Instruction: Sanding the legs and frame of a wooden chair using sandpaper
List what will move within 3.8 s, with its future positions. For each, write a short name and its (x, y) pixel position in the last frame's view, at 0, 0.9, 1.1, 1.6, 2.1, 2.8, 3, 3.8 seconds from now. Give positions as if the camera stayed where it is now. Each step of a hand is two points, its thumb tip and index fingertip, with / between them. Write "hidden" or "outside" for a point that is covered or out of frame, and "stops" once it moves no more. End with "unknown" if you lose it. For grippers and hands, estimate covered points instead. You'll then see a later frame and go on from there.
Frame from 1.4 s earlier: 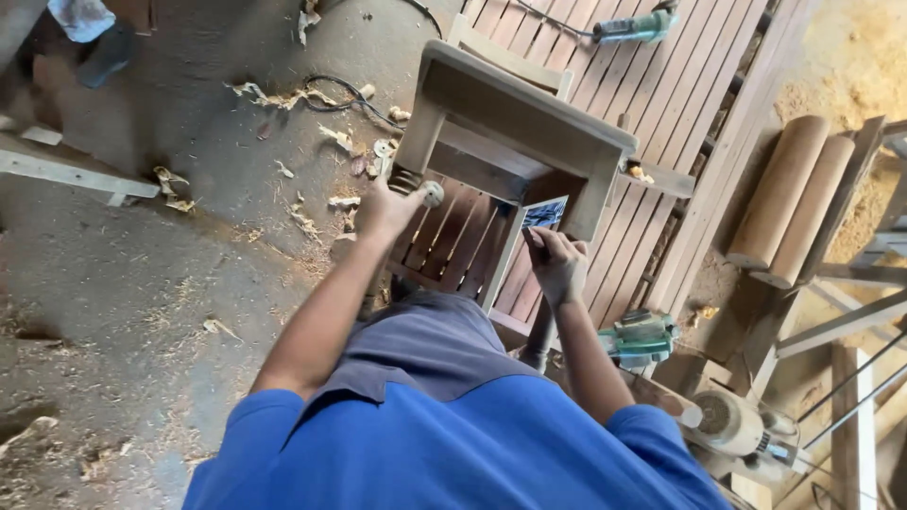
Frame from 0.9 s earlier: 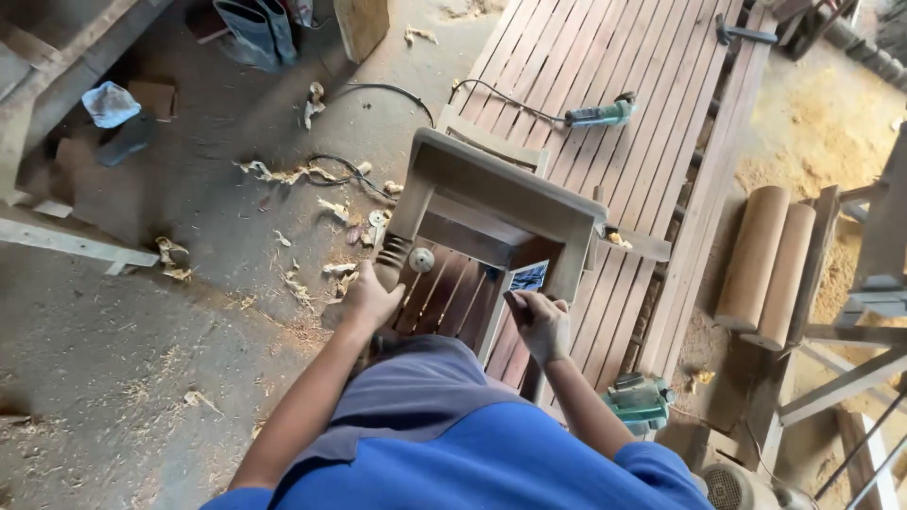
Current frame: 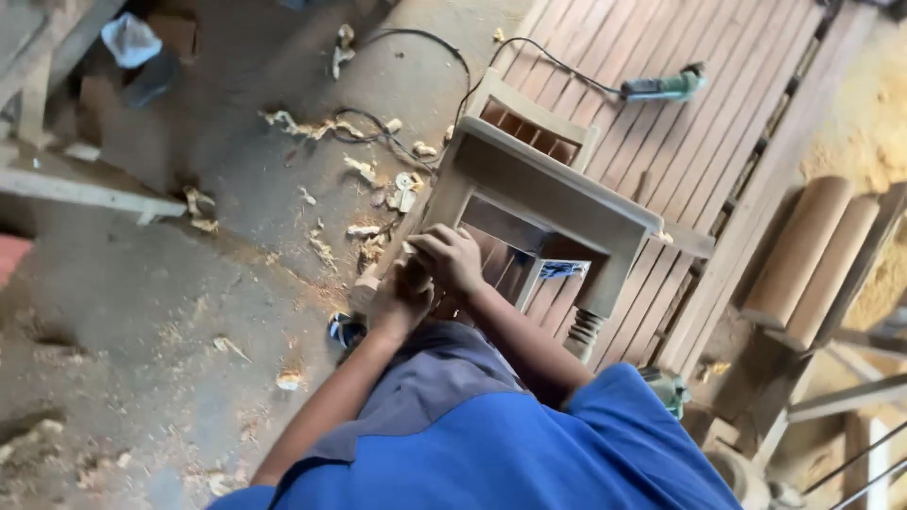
small folded piece of sandpaper: (410, 249) (442, 265) (456, 266) (423, 255) (422, 268) (392, 251) (414, 269) (404, 261)
left hand: (425, 283)/(413, 268) (416, 284)/(404, 270) (420, 281)/(404, 269) (404, 279)/(409, 268) (409, 281)/(406, 276) (413, 272)/(403, 282) (404, 288)/(404, 286) (402, 297)/(408, 292)
right hand: (413, 251)/(414, 240) (444, 265)/(439, 255) (451, 268)/(450, 261) (419, 257)/(425, 251) (417, 265)/(422, 261) (385, 254)/(387, 246) (407, 268)/(408, 259) (403, 263)/(402, 254)

